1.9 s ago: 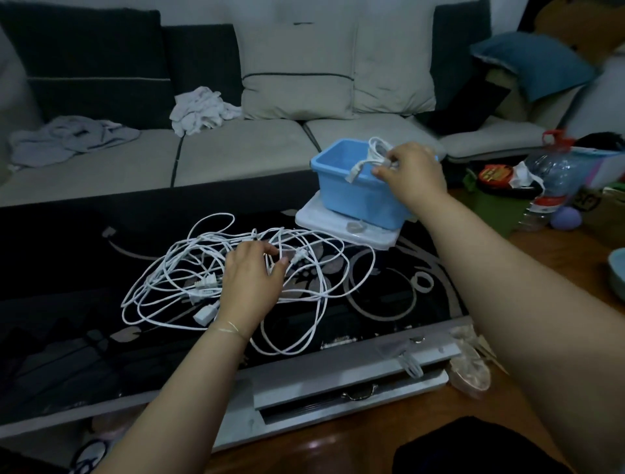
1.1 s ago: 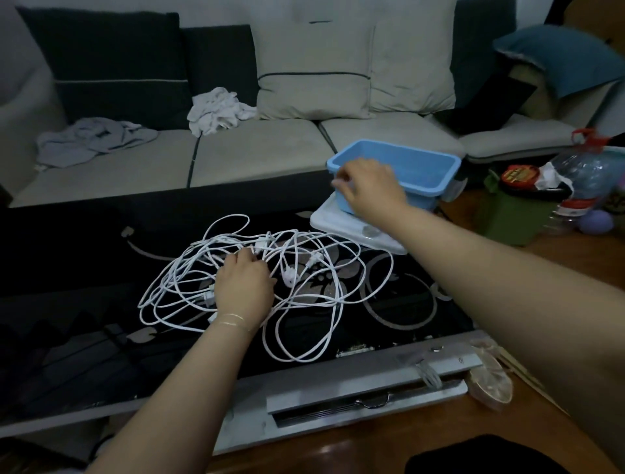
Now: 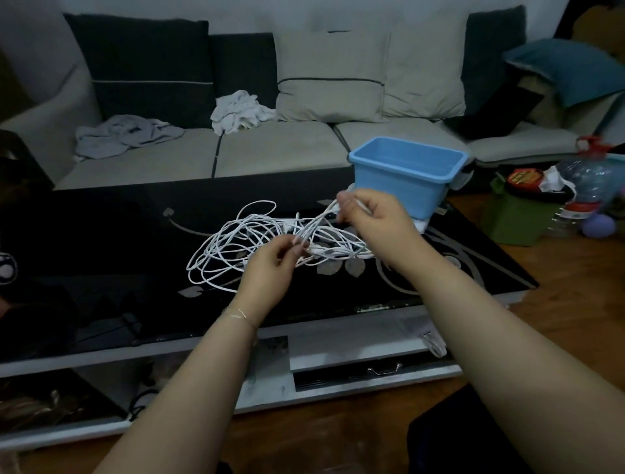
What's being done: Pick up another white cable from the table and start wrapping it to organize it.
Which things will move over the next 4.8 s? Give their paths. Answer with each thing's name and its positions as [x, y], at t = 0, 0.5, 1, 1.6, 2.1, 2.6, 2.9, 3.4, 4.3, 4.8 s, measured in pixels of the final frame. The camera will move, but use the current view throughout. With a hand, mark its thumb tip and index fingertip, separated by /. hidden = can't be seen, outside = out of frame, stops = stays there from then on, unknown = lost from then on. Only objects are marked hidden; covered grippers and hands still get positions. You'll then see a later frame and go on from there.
white extension cable: hidden hidden hidden hidden hidden hidden [268, 197] [233, 203] [247, 200] [251, 257]
tangled bunch of white cables: [278, 244] [292, 257] [280, 254] [270, 252] [269, 245] [270, 244] [276, 245] stops
left hand: [302, 247]/[310, 251] [272, 245]/[269, 261] [267, 280]/[259, 284] [256, 279]/[251, 268] [281, 272]/[265, 263] [254, 245]/[253, 243] [242, 236]/[231, 241] [236, 203]/[244, 217] [219, 200]/[244, 203] [244, 213]/[265, 218]
right hand: [333, 196]/[335, 222] [333, 293]/[358, 314] [294, 262]/[292, 265] [265, 248]/[277, 250] [269, 207]/[271, 214] [278, 229]/[252, 208] [270, 178]/[277, 189] [230, 196]/[236, 199] [292, 197]/[292, 212] [270, 271]/[269, 268]

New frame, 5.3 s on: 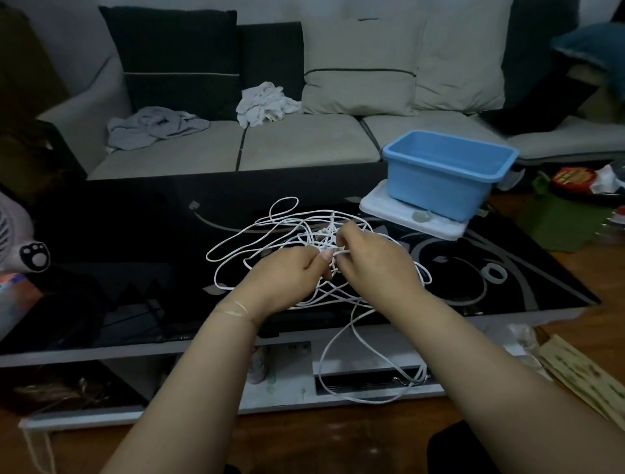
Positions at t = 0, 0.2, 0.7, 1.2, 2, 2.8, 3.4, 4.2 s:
white extension cable: [332, 251] [340, 257] [343, 247] [287, 250] [334, 254] [270, 250] [309, 260] [269, 236]
left hand: [327, 248]/[325, 274] [335, 262]/[343, 286] [338, 251]/[360, 276] [269, 199]/[285, 213] [334, 253]/[321, 276] [252, 199]/[275, 198] [319, 259]/[291, 279] [267, 202]/[298, 196]
right hand: [337, 248]/[339, 240] [351, 241]/[350, 230] [355, 202]/[362, 201] [310, 267]/[310, 263] [335, 250]/[330, 233] [302, 278]/[298, 271] [333, 253]/[344, 250] [316, 253]/[320, 260]

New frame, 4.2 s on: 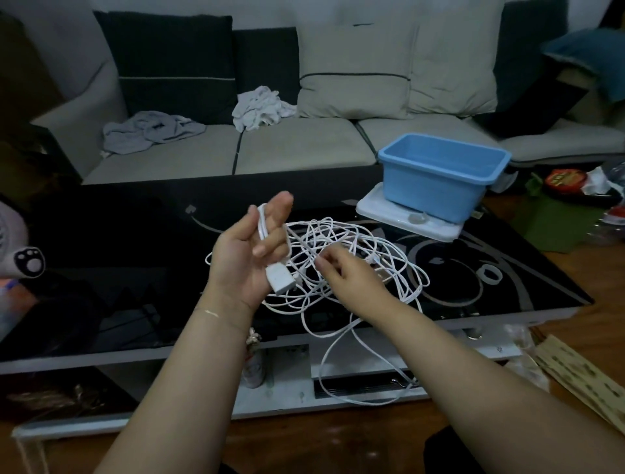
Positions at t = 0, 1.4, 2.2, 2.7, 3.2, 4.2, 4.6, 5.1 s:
white extension cable: [267, 239] [337, 257] [272, 221] [316, 253] [316, 262] [318, 248] [272, 238] [296, 227]
left hand: [265, 206]/[295, 200] [339, 260]/[344, 289] [280, 217]/[286, 208] [341, 272]/[312, 271] [323, 267]/[302, 282] [324, 239]/[323, 273] [260, 202]/[292, 194] [306, 240]/[301, 240]
right hand: [314, 256]/[317, 263] [341, 235]/[361, 241] [303, 276]/[299, 269] [344, 252]/[342, 249] [343, 239]/[342, 232] [341, 241]/[340, 236] [317, 256]/[326, 247] [310, 265]/[312, 246]

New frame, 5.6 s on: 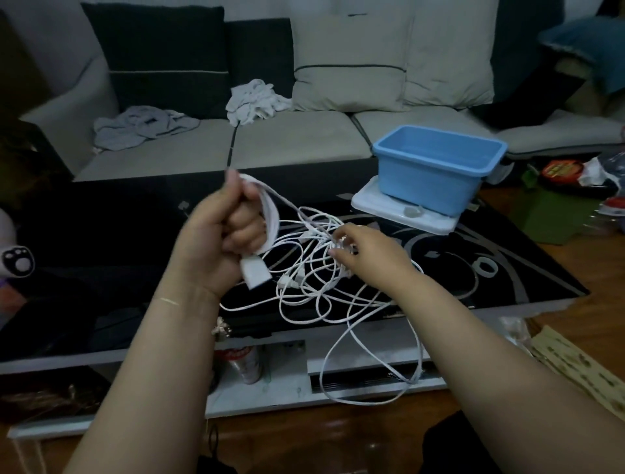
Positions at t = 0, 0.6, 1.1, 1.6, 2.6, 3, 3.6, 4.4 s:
white extension cable: [268, 217] [260, 221] [262, 240] [289, 220] [307, 251] [295, 234] [271, 244] [321, 252]
left hand: [245, 177]/[261, 202] [274, 216]/[287, 239] [259, 194]/[288, 190] [299, 218]/[307, 222] [313, 229]/[325, 256] [266, 193]/[291, 218] [267, 209]/[277, 200] [338, 258]/[341, 262]
right hand: [327, 248]/[333, 235] [327, 194]/[325, 208] [293, 262]/[290, 250] [300, 275]/[308, 278] [328, 221]/[355, 230] [349, 205]/[355, 218] [304, 269]/[298, 260] [323, 233]/[348, 248]

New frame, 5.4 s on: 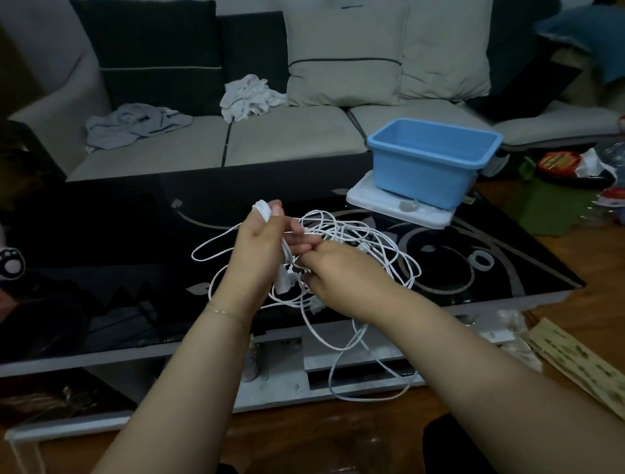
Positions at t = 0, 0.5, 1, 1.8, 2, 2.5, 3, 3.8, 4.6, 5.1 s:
white extension cable: [280, 242] [290, 237] [282, 240] [273, 216] [240, 224] [288, 265] [267, 299] [219, 279] [292, 320] [304, 315]
tangled bunch of white cables: [334, 242] [334, 242] [329, 256] [324, 255] [313, 255] [333, 249] [320, 261] [323, 277] [321, 282] [322, 274]
left hand: [280, 205]/[292, 202] [316, 222]/[301, 252] [263, 203]/[286, 224] [286, 205]/[283, 239] [220, 189]/[233, 216] [302, 268]/[308, 291] [284, 310]/[280, 332] [223, 250]/[239, 266] [314, 322]/[288, 343] [316, 302]/[312, 333]
right hand: [301, 271]/[295, 259] [320, 245]/[315, 228] [349, 239]/[353, 220] [355, 216]/[343, 218] [326, 223]/[321, 235] [309, 303]/[300, 287] [314, 275]/[317, 279] [328, 291]/[321, 300] [306, 327]/[318, 310] [309, 308]/[324, 297]

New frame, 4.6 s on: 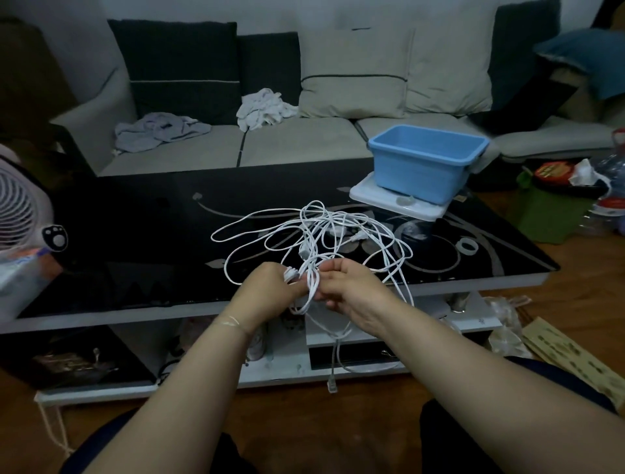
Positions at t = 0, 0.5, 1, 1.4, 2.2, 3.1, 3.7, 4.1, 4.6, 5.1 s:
white extension cable: [297, 278] [307, 274] [300, 253] [224, 223] [297, 279] [311, 282] [307, 273] [305, 240] [318, 242] [388, 193]
tangled bunch of white cables: [322, 244] [323, 238] [324, 231] [323, 235] [322, 240] [323, 232] stops
left hand: [315, 282]/[293, 298] [318, 266]/[313, 289] [316, 243]/[306, 269] [234, 203]/[250, 216] [301, 275]/[280, 292] [310, 250]/[336, 273] [313, 249]/[326, 264] [310, 224]/[307, 258] [315, 237]/[319, 251] [273, 221]/[282, 241]
right hand: [309, 282]/[319, 269] [312, 267]/[325, 258] [336, 245]/[318, 263] [355, 246]/[341, 261] [308, 288]/[305, 287] [309, 289]/[316, 296] [312, 263]/[322, 272] [312, 255]/[321, 256] [324, 247]/[332, 249] [389, 196]/[399, 199]

